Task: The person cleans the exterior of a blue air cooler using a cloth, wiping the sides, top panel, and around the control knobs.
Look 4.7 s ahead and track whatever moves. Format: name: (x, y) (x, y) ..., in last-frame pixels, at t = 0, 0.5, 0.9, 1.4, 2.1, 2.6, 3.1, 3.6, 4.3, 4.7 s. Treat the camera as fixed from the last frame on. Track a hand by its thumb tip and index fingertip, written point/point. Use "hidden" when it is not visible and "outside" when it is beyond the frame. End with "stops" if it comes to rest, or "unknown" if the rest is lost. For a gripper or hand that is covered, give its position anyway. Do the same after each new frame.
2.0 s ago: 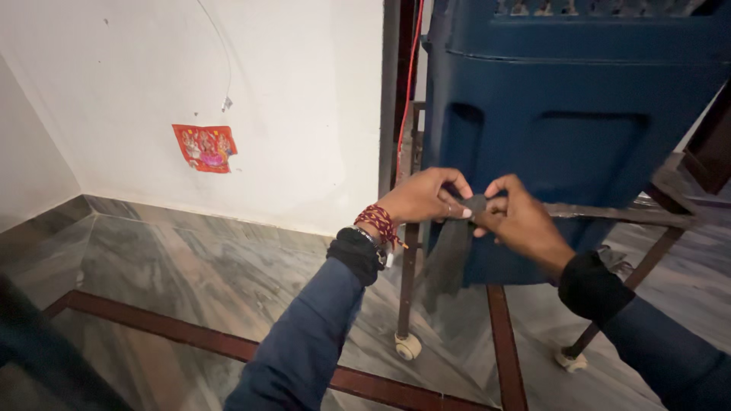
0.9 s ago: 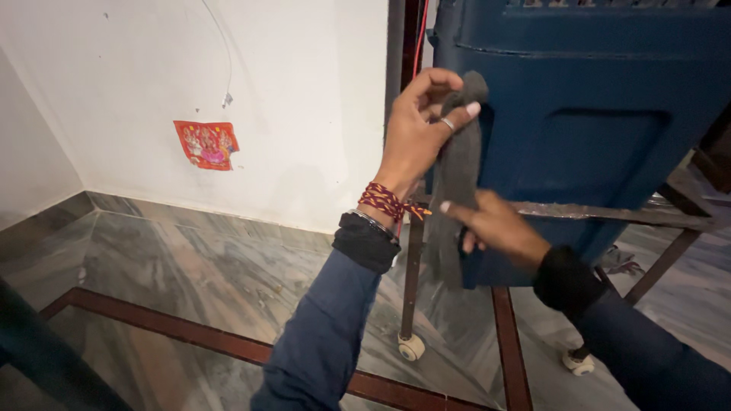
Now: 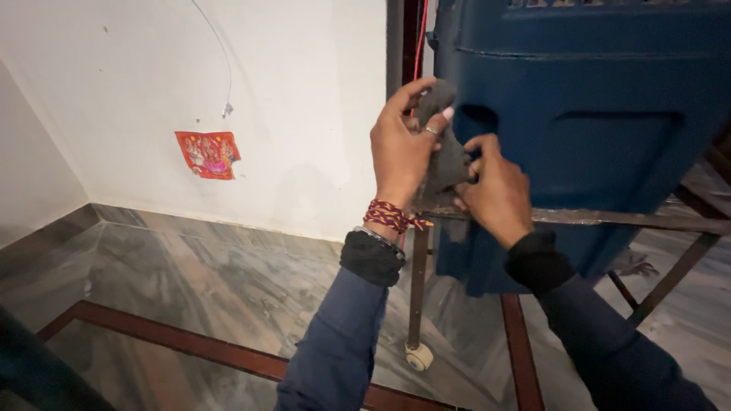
grey cleaning cloth: (443, 146) (471, 155) (479, 172) (477, 181) (475, 191) (484, 134) (476, 194) (480, 192) (481, 189) (486, 181)
left hand: (448, 115)/(432, 81) (472, 141)/(460, 117) (484, 145)/(476, 140) (476, 157)/(472, 148) (479, 186)/(473, 173) (494, 148)/(483, 127) (481, 186)/(469, 168) (483, 154)/(484, 122) (480, 180)/(480, 170) (485, 151)/(489, 129)
right hand: (461, 190)/(472, 148) (511, 154)/(525, 125) (520, 187)/(518, 177) (514, 198)/(520, 184) (516, 199)/(523, 183) (513, 199)/(521, 180) (512, 204)/(523, 180) (511, 207)/(523, 184) stops

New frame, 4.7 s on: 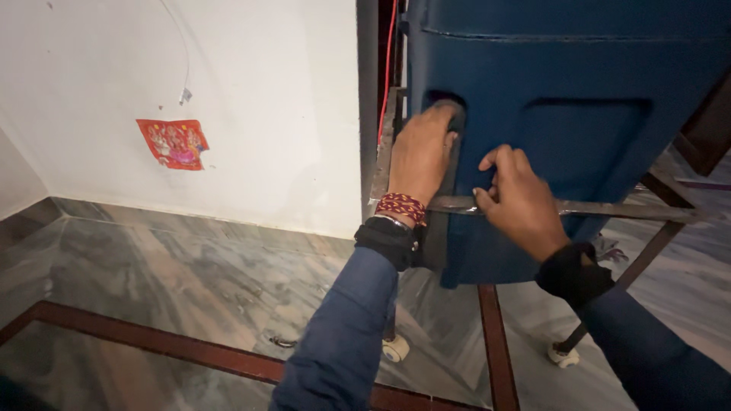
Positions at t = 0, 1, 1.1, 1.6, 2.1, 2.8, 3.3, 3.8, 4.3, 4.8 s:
grey cleaning cloth: (451, 166) (447, 181) (447, 180) (434, 260) (435, 233) (415, 242) (431, 249) (545, 84) (634, 106) (464, 96)
left hand: (449, 135)/(453, 112) (444, 169)/(428, 176) (443, 171)/(426, 180) (432, 169)/(418, 184) (432, 174)/(421, 185) (415, 180)/(417, 164) (407, 175)/(411, 154) (427, 147)/(418, 109) (444, 142)/(423, 90) (444, 140)/(430, 93)
right hand: (478, 194)/(487, 169) (417, 251)/(424, 210) (418, 245)/(426, 208) (420, 298)/(420, 258) (414, 271)/(419, 230) (425, 256)/(429, 241) (442, 281)/(441, 252) (491, 127)/(521, 53) (604, 116)/(654, 37) (456, 141)/(459, 105)

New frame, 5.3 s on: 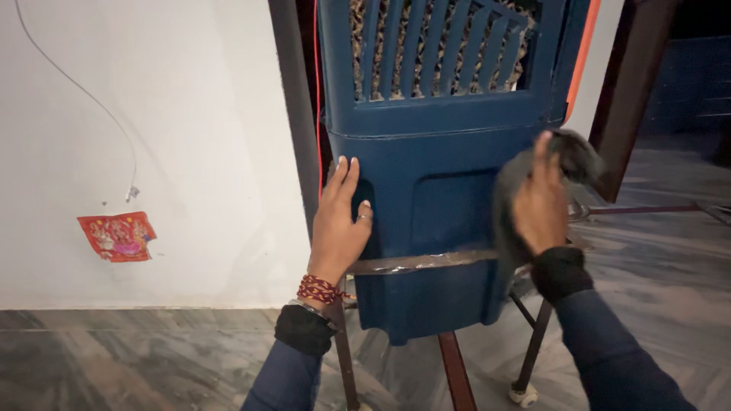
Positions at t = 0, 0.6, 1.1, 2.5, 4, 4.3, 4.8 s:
grey cleaning cloth: (548, 171) (463, 156) (498, 174) (418, 199) (352, 163) (341, 180) (374, 150)
left hand: (366, 204)/(353, 157) (372, 201)/(374, 164) (379, 202)/(364, 154) (422, 224)/(418, 199) (369, 203)/(342, 157) (357, 203)/(335, 168) (374, 173)/(363, 151)
right hand: (522, 182)/(544, 134) (433, 191)/(432, 138) (483, 170)/(509, 128) (434, 189)/(443, 165) (401, 213)/(399, 169) (406, 214)/(401, 171) (373, 208)/(366, 156)

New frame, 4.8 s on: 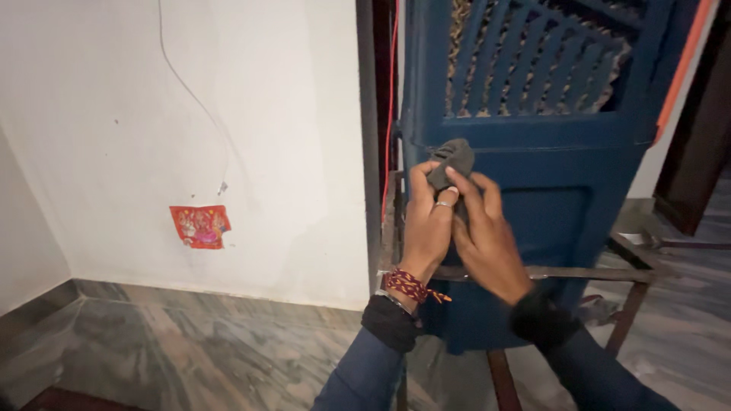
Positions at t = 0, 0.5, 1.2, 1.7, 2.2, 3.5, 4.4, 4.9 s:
grey cleaning cloth: (452, 166) (630, 157) (516, 175) (535, 170) (472, 244) (551, 253) (598, 256) (555, 212)
left hand: (450, 188)/(440, 166) (456, 221)/(444, 176) (429, 213)/(421, 176) (427, 218)/(420, 176) (420, 221)/(420, 191) (434, 245)/(430, 239) (413, 229)/(407, 237) (424, 221)/(411, 197)
right hand: (447, 221)/(446, 171) (617, 194)/(638, 160) (540, 206)/(533, 180) (524, 215)/(539, 183) (503, 254)/(478, 238) (574, 264)/(559, 241) (604, 270)/(621, 244) (576, 235)/(577, 204)

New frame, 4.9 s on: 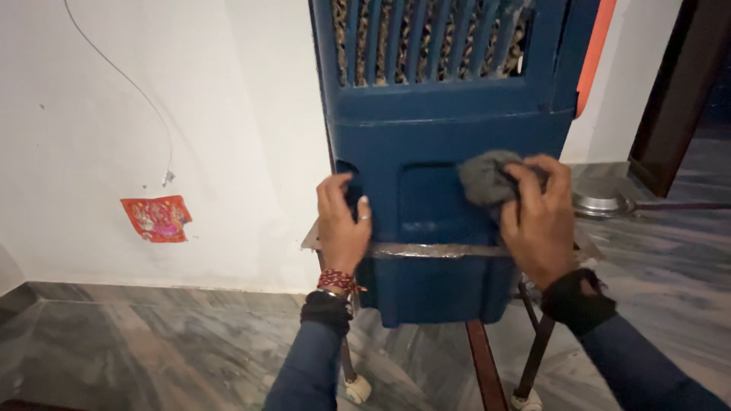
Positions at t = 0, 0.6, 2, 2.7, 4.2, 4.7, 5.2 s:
grey cleaning cloth: (493, 180) (388, 129) (465, 87) (547, 105) outside outside outside
left hand: (362, 197)/(348, 174) (390, 198)/(367, 158) (386, 205)/(372, 155) (475, 167)/(482, 116) outside outside outside
right hand: (514, 203)/(514, 171) (384, 165)/(372, 117) (488, 89)/(473, 66) (542, 151)/(557, 105) outside outside outside

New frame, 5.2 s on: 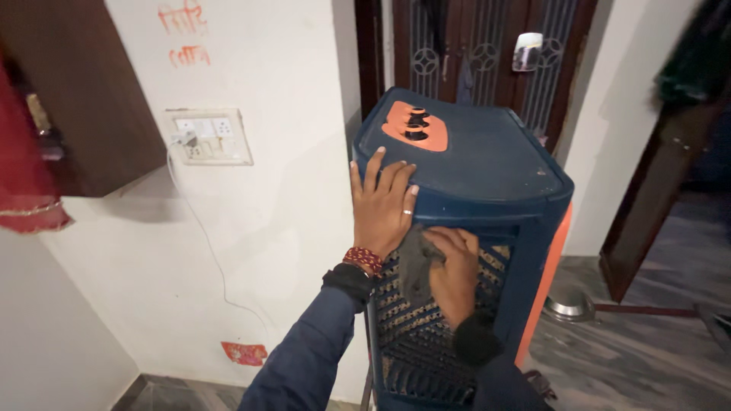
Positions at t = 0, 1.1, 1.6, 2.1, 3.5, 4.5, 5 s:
grey cleaning cloth: (417, 263) (520, 209) (505, 198) (498, 181) (371, 177) (364, 158) (356, 159)
left hand: (413, 188)/(412, 168) (475, 163)/(469, 144) (473, 167)/(465, 158) (351, 165)/(347, 149) (325, 179)/(319, 156) (324, 176)/(324, 156) (324, 175)/(328, 155)
right hand: (438, 261)/(425, 234) (527, 182)/(517, 170) (501, 178)/(497, 165) (479, 149)/(459, 142) (378, 181)/(360, 165) (363, 162)/(356, 145) (362, 163)/(367, 151)

